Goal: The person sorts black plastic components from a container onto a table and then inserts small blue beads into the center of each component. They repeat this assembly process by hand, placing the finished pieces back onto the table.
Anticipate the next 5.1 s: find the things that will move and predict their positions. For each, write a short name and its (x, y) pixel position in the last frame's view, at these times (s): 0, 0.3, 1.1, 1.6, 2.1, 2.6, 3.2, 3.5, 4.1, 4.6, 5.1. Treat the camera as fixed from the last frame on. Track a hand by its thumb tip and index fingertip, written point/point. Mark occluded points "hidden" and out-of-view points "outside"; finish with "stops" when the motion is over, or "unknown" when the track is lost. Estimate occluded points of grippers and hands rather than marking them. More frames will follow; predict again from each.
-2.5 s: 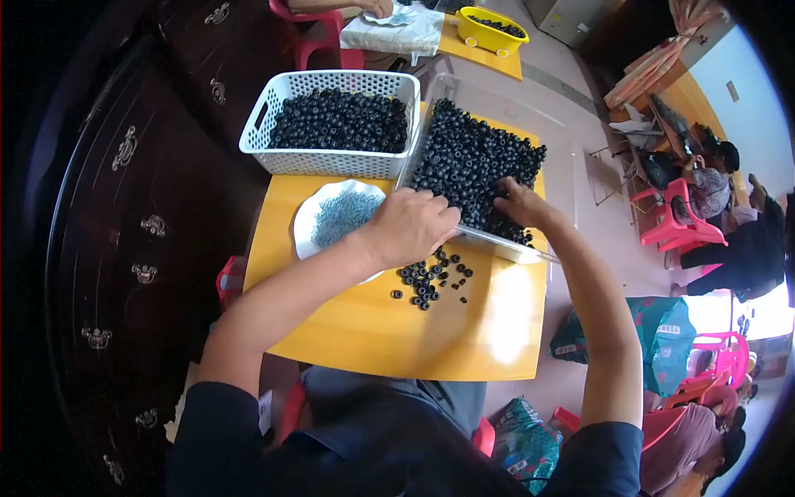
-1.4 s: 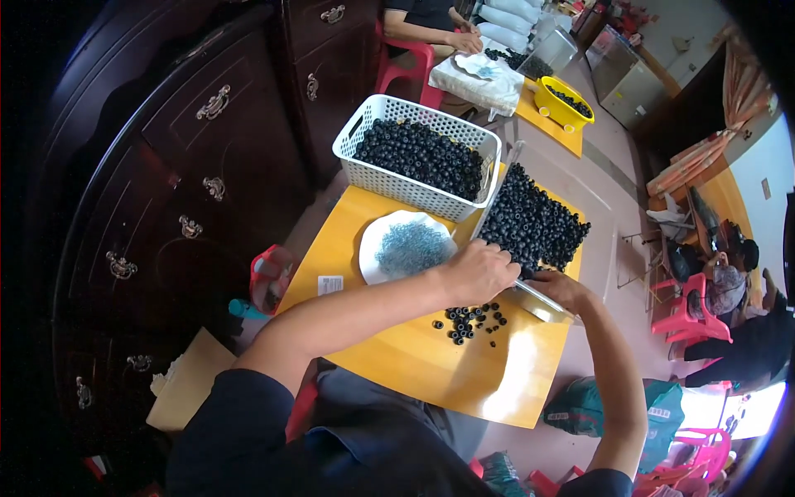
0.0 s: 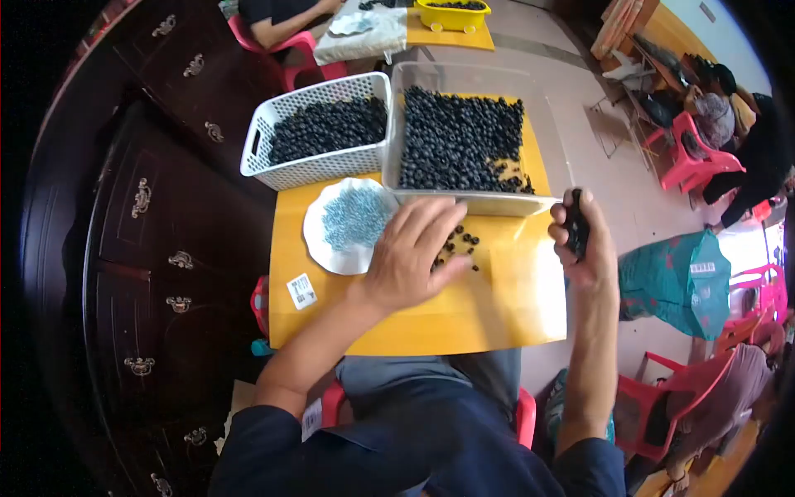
handful of black plastic components: (575, 225) (523, 279) (477, 271) (481, 282) (459, 285) (443, 305) (452, 306) (464, 309) stops
left hand: (463, 262)/(463, 212) (481, 332)/(470, 273) (476, 296)/(460, 243) (477, 291)/(461, 242) (448, 324)/(428, 281) (430, 327)/(408, 293) (445, 316)/(417, 280) (461, 333)/(427, 294) (393, 286)/(380, 263) (364, 225)/(369, 206) (357, 223)/(362, 215)
right hand: (585, 191)/(569, 201) (536, 252)/(525, 260) (490, 259)/(492, 252) (501, 262)/(503, 256) (477, 262)/(488, 239) (452, 292)/(457, 267) (477, 286)/(480, 272) (498, 281)/(501, 265) (515, 275)/(513, 262) (503, 282)/(503, 270) (506, 283)/(505, 272)

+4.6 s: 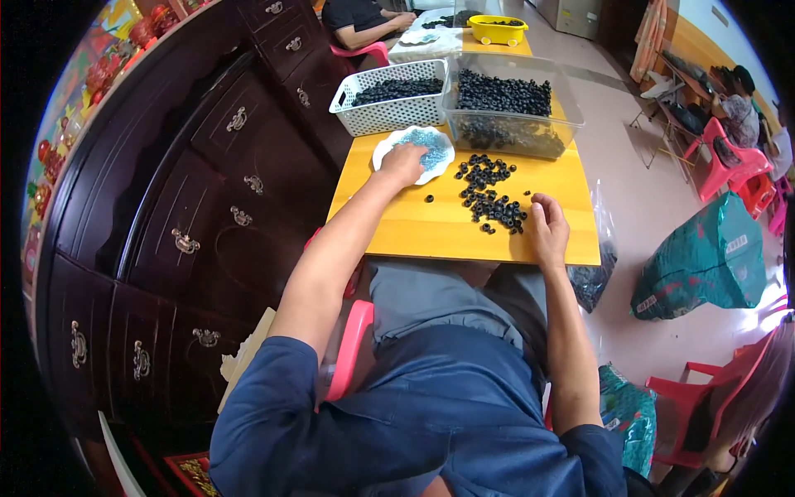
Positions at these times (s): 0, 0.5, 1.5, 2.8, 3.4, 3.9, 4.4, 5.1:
left hand: (421, 165)/(426, 153) (415, 160)/(420, 154) (507, 175)/(510, 170) (484, 208)/(481, 205) (488, 213)/(485, 208) (481, 213)/(483, 208) (497, 208)/(499, 206) (499, 207)/(494, 207)
right hand: (536, 205)/(537, 198) (538, 205)/(538, 200) (538, 204)/(537, 199) (502, 205)/(496, 205) (495, 208)/(483, 216) (489, 211)/(480, 221) (507, 210)/(502, 217) (509, 209)/(503, 219)

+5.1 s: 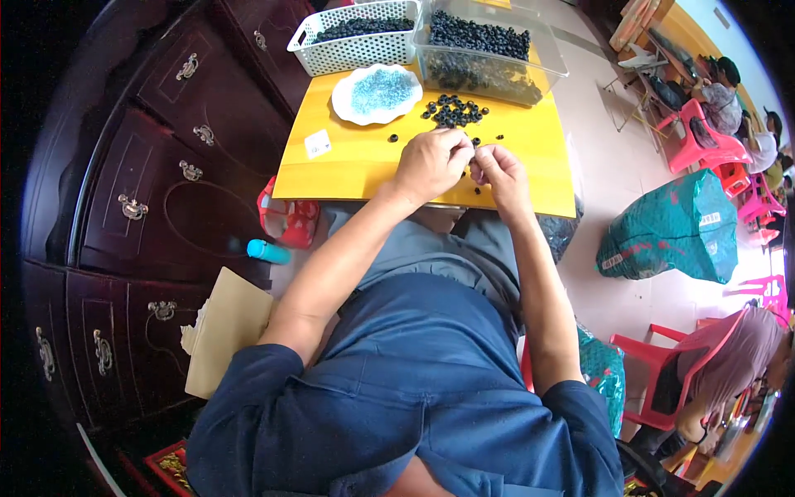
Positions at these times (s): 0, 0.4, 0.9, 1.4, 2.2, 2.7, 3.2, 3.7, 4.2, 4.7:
pinch of small blue beads: (468, 152) (465, 154) (463, 156) (461, 158) stops
left hand: (470, 148)/(465, 147) (460, 155)/(458, 155) (462, 158)/(461, 158) (458, 158)/(456, 161) (453, 158)/(449, 158) (455, 162)/(452, 159) (456, 166)/(456, 162) (455, 169)/(455, 164) (453, 164)/(453, 161) (452, 161)/(452, 165)
right hand: (480, 151)/(473, 161) (468, 160)/(467, 159) (475, 158)/(471, 168) (468, 163)/(467, 163) (464, 160)/(461, 166) (466, 165)/(466, 172) stops

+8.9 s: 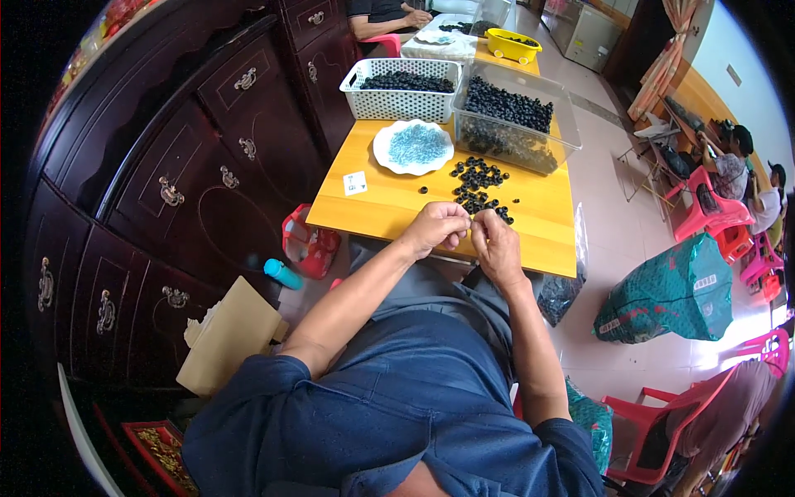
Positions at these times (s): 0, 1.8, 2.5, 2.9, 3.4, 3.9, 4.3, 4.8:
left hand: (468, 221)/(468, 227) (478, 226)/(477, 216) (462, 210)/(461, 216) (461, 217)/(456, 218) (469, 208)/(470, 202) (470, 221)/(470, 215) (465, 221)/(464, 222) (461, 223)/(460, 229)
right hand: (477, 224)/(480, 223) (485, 212)/(474, 217) (468, 215)/(467, 229) (508, 208)/(503, 218) (516, 206)/(508, 215) (478, 215)/(473, 228) (473, 219)/(471, 228) (470, 228)/(474, 227)

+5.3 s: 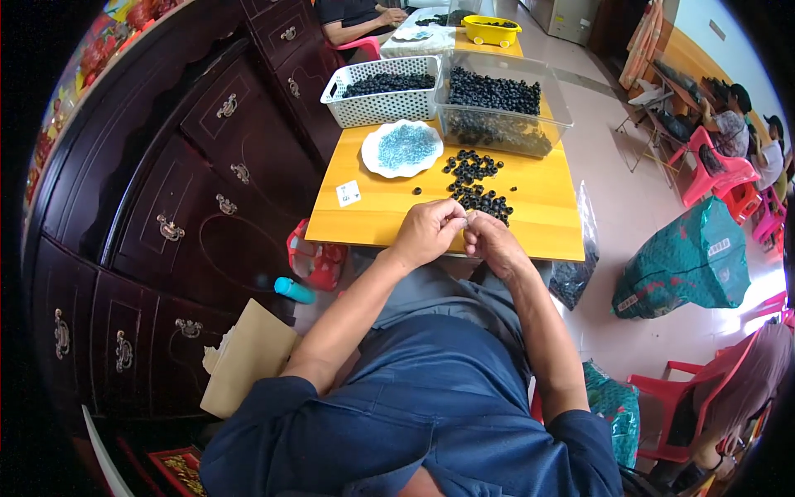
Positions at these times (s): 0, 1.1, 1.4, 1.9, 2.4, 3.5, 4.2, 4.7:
left hand: (465, 217)/(461, 218) (458, 214)/(459, 216) (459, 217)/(461, 221) (456, 214)/(456, 216) (458, 217)/(456, 222) (459, 214)/(461, 220) (442, 210)/(445, 215) (444, 214)/(446, 217)
right hand: (471, 217)/(467, 229) (469, 216)/(471, 219) (468, 222)/(473, 218) (466, 217)/(466, 223) (467, 216)/(467, 222) (465, 217)/(463, 227) (500, 176)/(507, 179) (505, 173)/(508, 174)

